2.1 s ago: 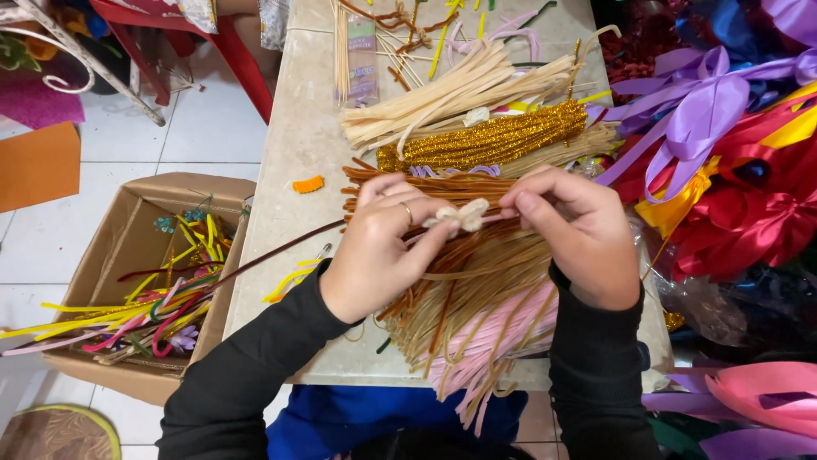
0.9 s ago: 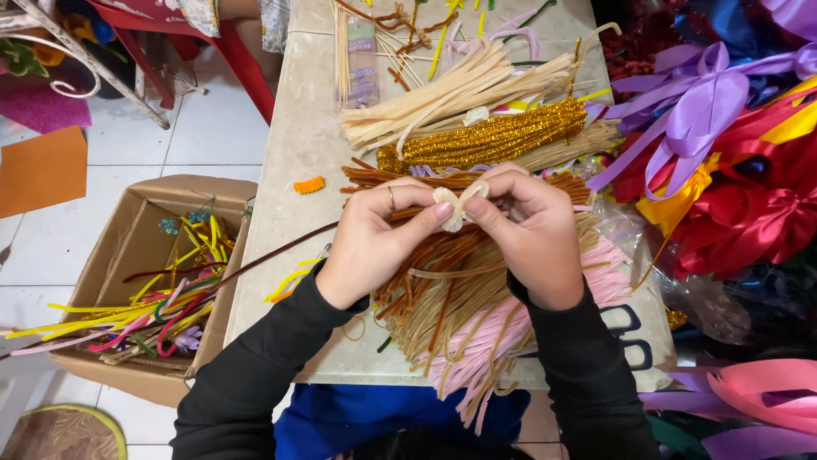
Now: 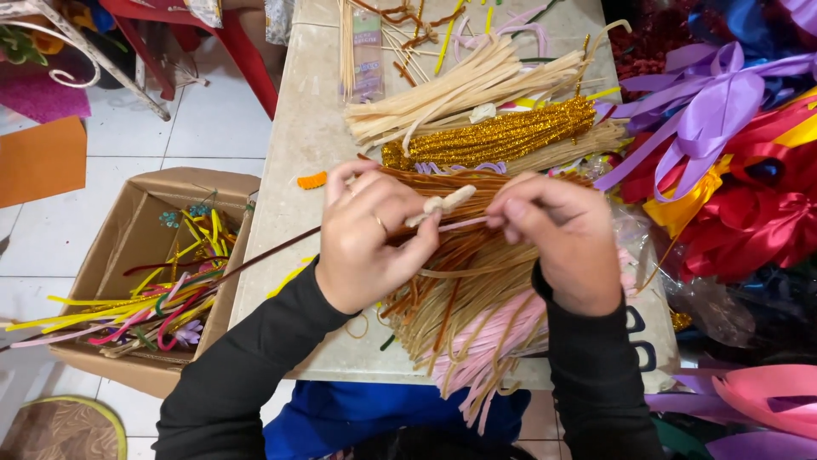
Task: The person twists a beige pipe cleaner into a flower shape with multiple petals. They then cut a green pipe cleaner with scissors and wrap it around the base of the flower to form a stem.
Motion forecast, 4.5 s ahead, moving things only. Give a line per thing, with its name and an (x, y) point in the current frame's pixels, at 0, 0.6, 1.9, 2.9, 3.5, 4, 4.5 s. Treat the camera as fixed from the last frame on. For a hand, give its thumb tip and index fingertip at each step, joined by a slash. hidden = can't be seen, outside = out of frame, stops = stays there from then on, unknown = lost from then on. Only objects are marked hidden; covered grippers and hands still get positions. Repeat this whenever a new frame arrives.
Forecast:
beige pipe cleaner flower: (442, 204) (468, 241) (418, 256) (417, 241) (450, 265) (457, 278) (441, 305)
left hand: (437, 211)/(435, 215) (448, 255)/(456, 248) (406, 265)/(406, 264) (402, 261)/(409, 244) (422, 266)/(435, 262) (436, 289)/(437, 280) (438, 315)/(421, 315)
right hand: (504, 199)/(493, 212) (472, 249)/(469, 243) (442, 264)/(434, 255) (506, 216)/(480, 223) (447, 272)/(453, 276) (451, 285)/(451, 276) (454, 311)/(453, 301)

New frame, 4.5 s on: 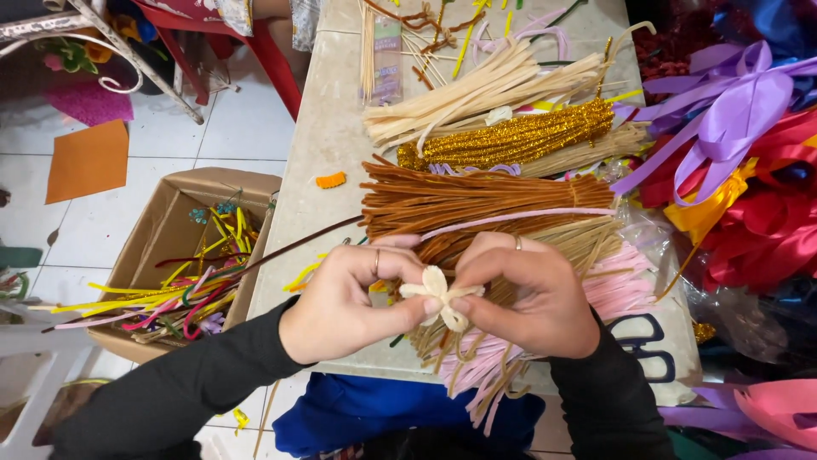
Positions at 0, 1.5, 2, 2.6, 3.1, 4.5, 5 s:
beige pipe cleaner flower: (442, 298) (438, 235) (446, 255) (451, 254) (458, 285) (436, 401) (443, 403)
left hand: (439, 308)/(423, 307) (388, 239)/(411, 203) (446, 269)/(448, 249) (451, 275)/(453, 242) (456, 290)/(459, 279) (427, 380)/(444, 378) (436, 384)/(454, 381)
right hand: (453, 304)/(453, 294) (451, 249)/(457, 201) (462, 266)/(463, 222) (467, 253)/(464, 248) (468, 268)/(470, 275) (465, 385)/(453, 373) (486, 380)/(463, 364)

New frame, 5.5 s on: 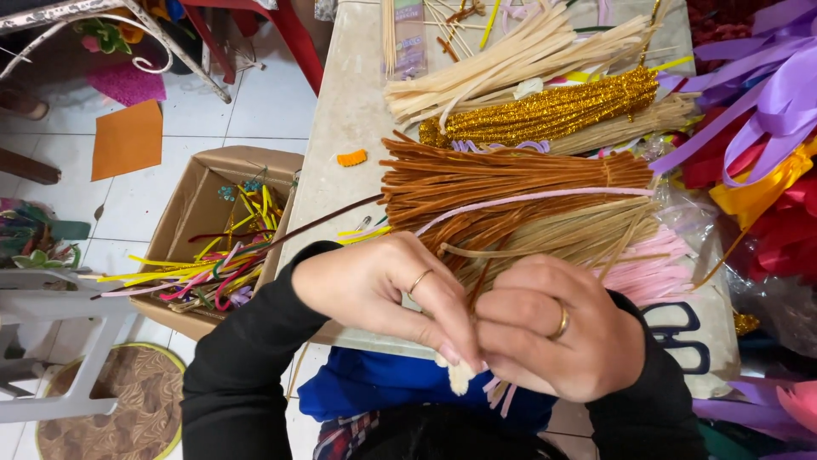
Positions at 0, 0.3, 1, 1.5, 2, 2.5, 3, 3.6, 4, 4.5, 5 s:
beige pipe cleaner flower: (458, 371) (457, 300) (443, 325) (461, 265) (467, 313) (464, 265) (512, 205) (515, 187) (525, 166) (523, 156) (523, 172)
left hand: (455, 363)/(478, 365) (451, 315)/(473, 282) (421, 323)/(446, 338) (452, 283)/(461, 249) (457, 316)/(464, 302) (438, 287)/(475, 217) (499, 216)/(509, 187) (498, 183)/(519, 158) (525, 180)/(525, 154) (529, 167)/(525, 145) (524, 177)/(520, 153)
right hand: (478, 356)/(477, 328) (489, 304)/(475, 299) (442, 321)/(449, 304) (472, 281)/(483, 260) (483, 310)/(476, 288) (448, 279)/(459, 249) (506, 202)/(519, 199) (526, 179)/(541, 157) (521, 183)/(534, 162) (524, 176)/(541, 176) (555, 177)/(567, 142)

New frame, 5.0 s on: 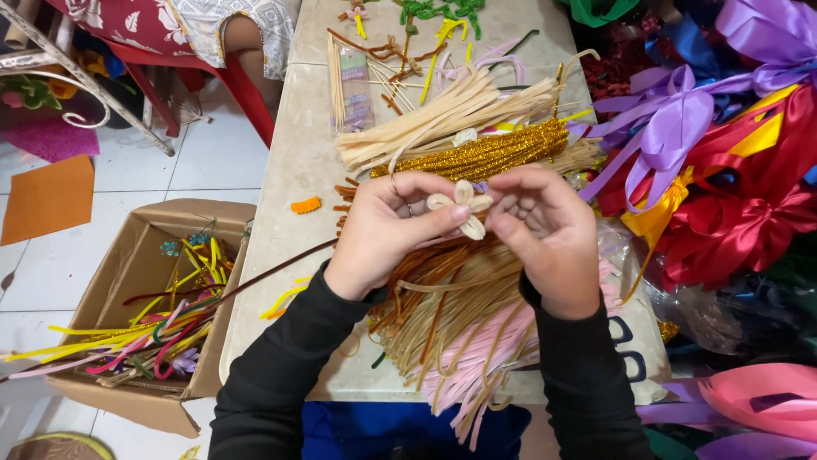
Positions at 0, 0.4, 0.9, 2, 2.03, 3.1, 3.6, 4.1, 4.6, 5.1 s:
beige pipe cleaner flower: (465, 208) (462, 211) (468, 205) (473, 215) (473, 215) (450, 222) (462, 188) (447, 225) (445, 241) (452, 214)
left hand: (466, 213)/(460, 193) (468, 206)/(465, 190) (468, 201)/(465, 183) (478, 223)/(481, 204) (477, 222)/(480, 203) (457, 235)/(456, 212) (452, 199)/(466, 177) (440, 228)/(446, 225) (440, 238)/(446, 243) (453, 225)/(452, 203)
right hand: (491, 211)/(498, 181) (482, 200)/(487, 194) (491, 199)/(518, 185) (488, 208)/(495, 203) (488, 208)/(496, 202) (465, 218)/(475, 215) (488, 188)/(486, 183) (452, 241)/(459, 213) (441, 243)/(452, 233) (464, 217)/(468, 209)

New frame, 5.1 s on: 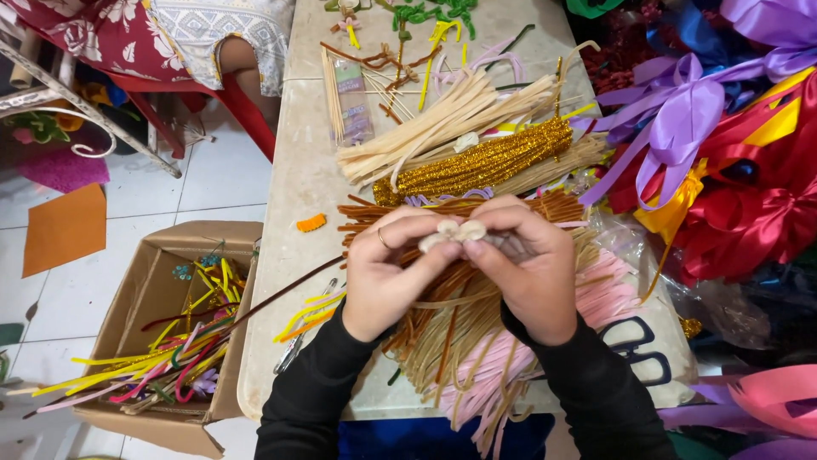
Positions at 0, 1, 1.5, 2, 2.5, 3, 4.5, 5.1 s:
beige pipe cleaner flower: (456, 234) (460, 239) (457, 230) (452, 223) (449, 231) (446, 229) (445, 267) (436, 266)
left hand: (458, 246)/(455, 223) (461, 242)/(460, 227) (449, 236)/(448, 220) (445, 228)/(442, 214) (454, 236)/(449, 222) (449, 232)/(448, 220) (445, 265)/(444, 264) (438, 264)/(435, 262)
right hand: (469, 237)/(472, 227) (473, 232)/(475, 224) (470, 234)/(476, 197) (460, 229)/(464, 196) (457, 232)/(462, 223) (457, 233)/(458, 230) (463, 266)/(467, 264) (487, 268)/(465, 261)

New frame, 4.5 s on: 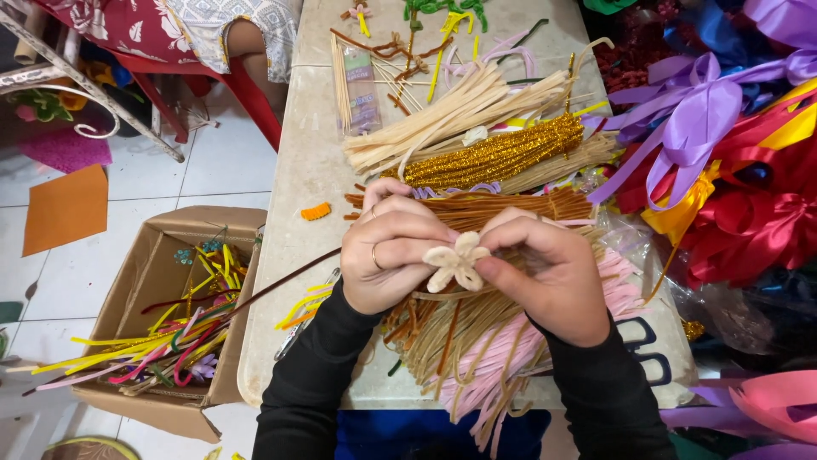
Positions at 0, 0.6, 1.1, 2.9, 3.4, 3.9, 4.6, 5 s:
beige pipe cleaner flower: (456, 261) (447, 258) (438, 266) (300, 340) (309, 334) (317, 334) (322, 332) (325, 336)
bundle of brown pipe cleaners: (467, 218) (467, 218) (467, 218) (467, 218) (467, 218) (461, 237) (456, 252) (456, 252)
left hand: (456, 258)/(456, 257) (449, 257)/(446, 254) (447, 276)/(434, 276) (302, 337)/(297, 342) (314, 333)/(308, 333) (319, 339)/(310, 333) (316, 335)/(316, 329) (321, 341)/(321, 334)
right hand: (474, 260)/(477, 258) (499, 263)/(475, 255) (470, 272)/(470, 273) unknown

